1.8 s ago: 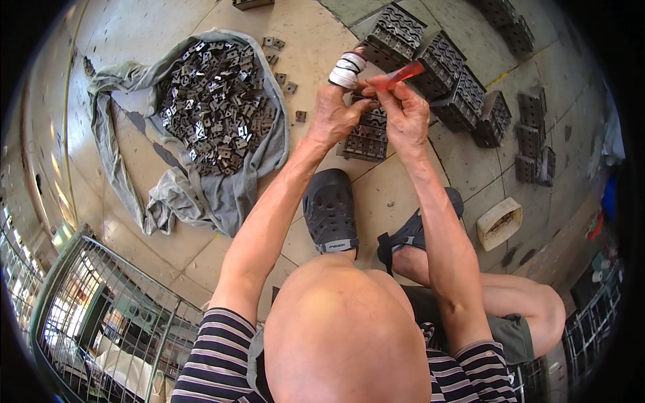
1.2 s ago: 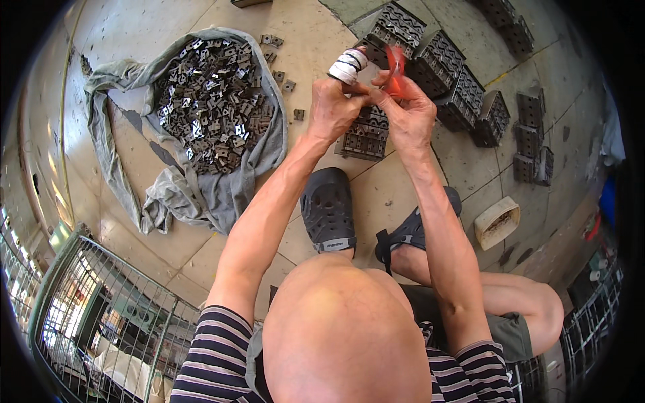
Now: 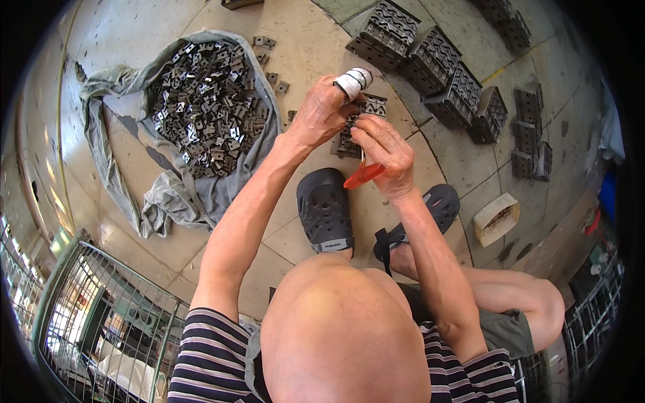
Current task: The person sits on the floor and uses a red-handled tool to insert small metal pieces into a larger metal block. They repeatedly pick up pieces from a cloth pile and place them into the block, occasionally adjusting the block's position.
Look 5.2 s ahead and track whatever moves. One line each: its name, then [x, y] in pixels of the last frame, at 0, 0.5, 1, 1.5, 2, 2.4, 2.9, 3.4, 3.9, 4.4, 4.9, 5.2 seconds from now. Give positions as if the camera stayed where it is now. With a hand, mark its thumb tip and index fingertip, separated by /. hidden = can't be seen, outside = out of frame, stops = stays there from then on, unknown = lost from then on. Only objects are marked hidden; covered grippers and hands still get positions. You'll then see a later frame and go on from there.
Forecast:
red T-handle hex key: [364, 173] [430, 98] [373, 97] [392, 92] [380, 83] [384, 110] [395, 92] [399, 97] [397, 89] [382, 91] [389, 105] [361, 189]
left hand: [354, 107]/[365, 78] [310, 79]/[304, 64] [356, 116]/[354, 79] [362, 117]/[354, 90] [382, 152]/[340, 98] [376, 132]/[343, 86] [372, 112]/[372, 85] [371, 115]/[373, 94] [366, 113]/[366, 96] [366, 117]/[362, 91] [356, 119]/[361, 96] [358, 119]/[366, 94]
right hand: [362, 136]/[357, 127] [385, 99]/[382, 97] [363, 109]/[361, 103] [387, 67]/[372, 66] [352, 86]/[364, 91] [360, 103]/[347, 78] [365, 106]/[372, 97] [370, 102]/[373, 94] [369, 103]/[373, 95] [369, 105]/[375, 97] [373, 117]/[373, 108] [355, 156]/[358, 148]

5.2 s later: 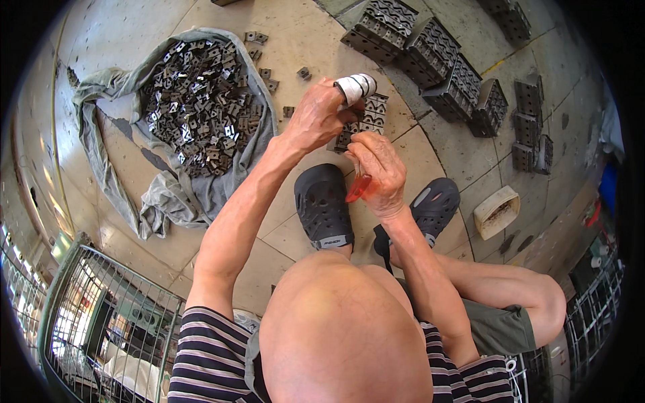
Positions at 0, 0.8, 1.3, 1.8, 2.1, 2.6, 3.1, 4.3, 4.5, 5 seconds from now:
red T-handle hex key: [359, 185] [395, 98] [376, 87] [365, 86] [372, 84] [374, 86] [386, 72] [385, 89] [373, 77] [381, 67]
small dark metal piece: [350, 115] [325, 97] [309, 87] stops
left hand: [355, 114]/[362, 88] [328, 103]/[322, 79] [350, 110]/[346, 87] [346, 111]/[346, 93] [352, 114]/[342, 85] [358, 130]/[333, 103] [359, 128]/[336, 102] [367, 140]/[335, 111] [386, 152]/[329, 105] [380, 149]/[332, 106]
right hand: [353, 152]/[355, 144] [365, 106]/[359, 102] [361, 103]/[355, 96] [374, 73]/[362, 82] [374, 66]/[358, 80] [375, 64]/[362, 78] [393, 53]/[374, 69] [373, 72]/[363, 85] [363, 62]/[353, 74] [350, 73]/[366, 77]

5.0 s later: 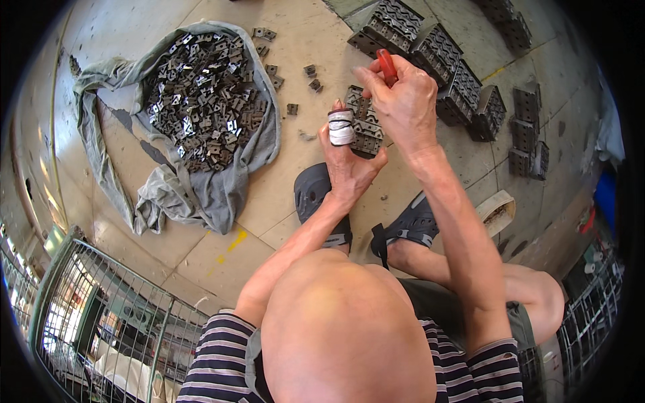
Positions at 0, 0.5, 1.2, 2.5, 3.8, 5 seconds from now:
red T-handle hex key: [387, 69] [396, 98] [395, 83] [390, 91] [394, 90] [409, 81]
left hand: [382, 150]/[336, 105] [384, 147]/[342, 104] [356, 96]/[353, 59] [330, 105]/[319, 75] [344, 97]/[343, 75] [356, 101]/[362, 80]
right hand: [357, 72]/[372, 78] [368, 88]/[355, 64] [364, 90]/[365, 80] [369, 94]/[367, 89] [365, 94]/[359, 87] [379, 97]/[372, 90]

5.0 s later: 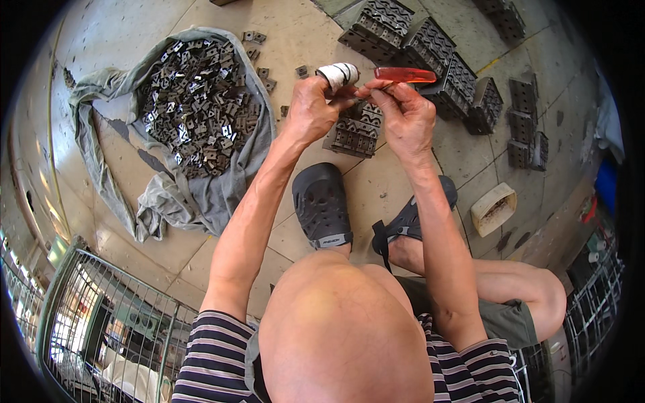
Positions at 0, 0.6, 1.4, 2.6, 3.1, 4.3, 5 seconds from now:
red T-handle hex key: [402, 77] [403, 87] [381, 98] [398, 94] [374, 101] [378, 91] [382, 66]
left hand: [350, 100]/[354, 78] [350, 112]/[356, 89] [356, 102]/[343, 75] [354, 125]/[331, 97] [359, 117]/[334, 101] [378, 154]/[329, 102] [338, 108]/[322, 100]
right hand: [373, 94]/[365, 88] [374, 100]/[366, 97] [357, 109]/[362, 100] [380, 115]/[381, 101] [391, 110]/[397, 104] [355, 102]/[361, 88] [374, 62]/[367, 70]

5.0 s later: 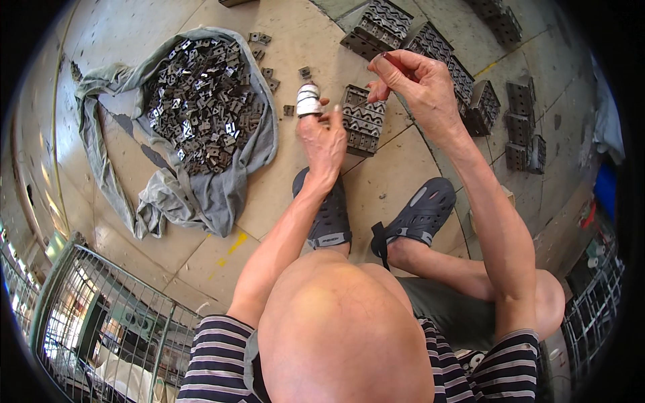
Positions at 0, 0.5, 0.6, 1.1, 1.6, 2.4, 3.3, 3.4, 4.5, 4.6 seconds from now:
red T-handle hex key: [381, 66] [372, 72] [352, 84] [352, 76] [354, 90] [357, 115] [381, 91] [377, 86] [382, 79] [381, 80]
left hand: [339, 109]/[323, 101] [350, 131]/[332, 115] [351, 131]/[333, 115] [390, 155]/[330, 106] [377, 144]/[347, 111] [375, 139]/[350, 110] [350, 105]/[346, 74] [351, 108]/[342, 72] [357, 113]/[354, 75] [349, 112]/[348, 78]
right hand: [374, 61]/[367, 70] [357, 76]/[355, 81] [348, 88]/[348, 90] [354, 89]/[351, 68] [331, 119]/[363, 112] [315, 125]/[353, 123] [356, 100]/[358, 88] stops

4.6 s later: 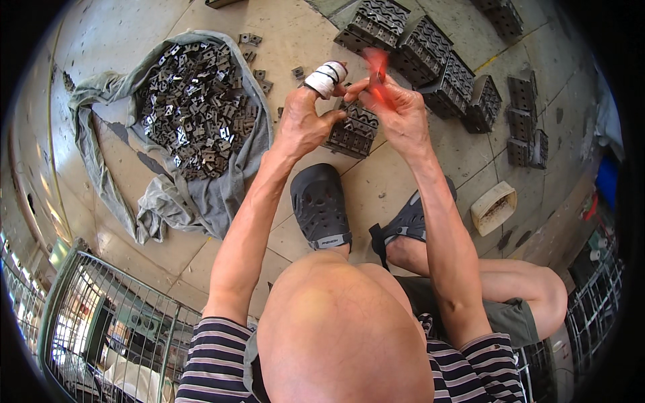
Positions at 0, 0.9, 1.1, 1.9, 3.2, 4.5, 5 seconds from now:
red T-handle hex key: [377, 79] [415, 81] [408, 72] [395, 72] [403, 77] hidden [405, 55]
left hand: [345, 112]/[343, 77] [345, 100]/[360, 78] [342, 97]/[360, 85] [354, 105]/[352, 71] [353, 127]/[330, 96] [352, 117]/[329, 101] [358, 143]/[333, 109]
right hand: [352, 99]/[352, 91] [379, 87]/[378, 83] [375, 85]/[375, 83] [365, 87]/[375, 84] [386, 94]/[379, 86] outside [376, 67]/[388, 46]

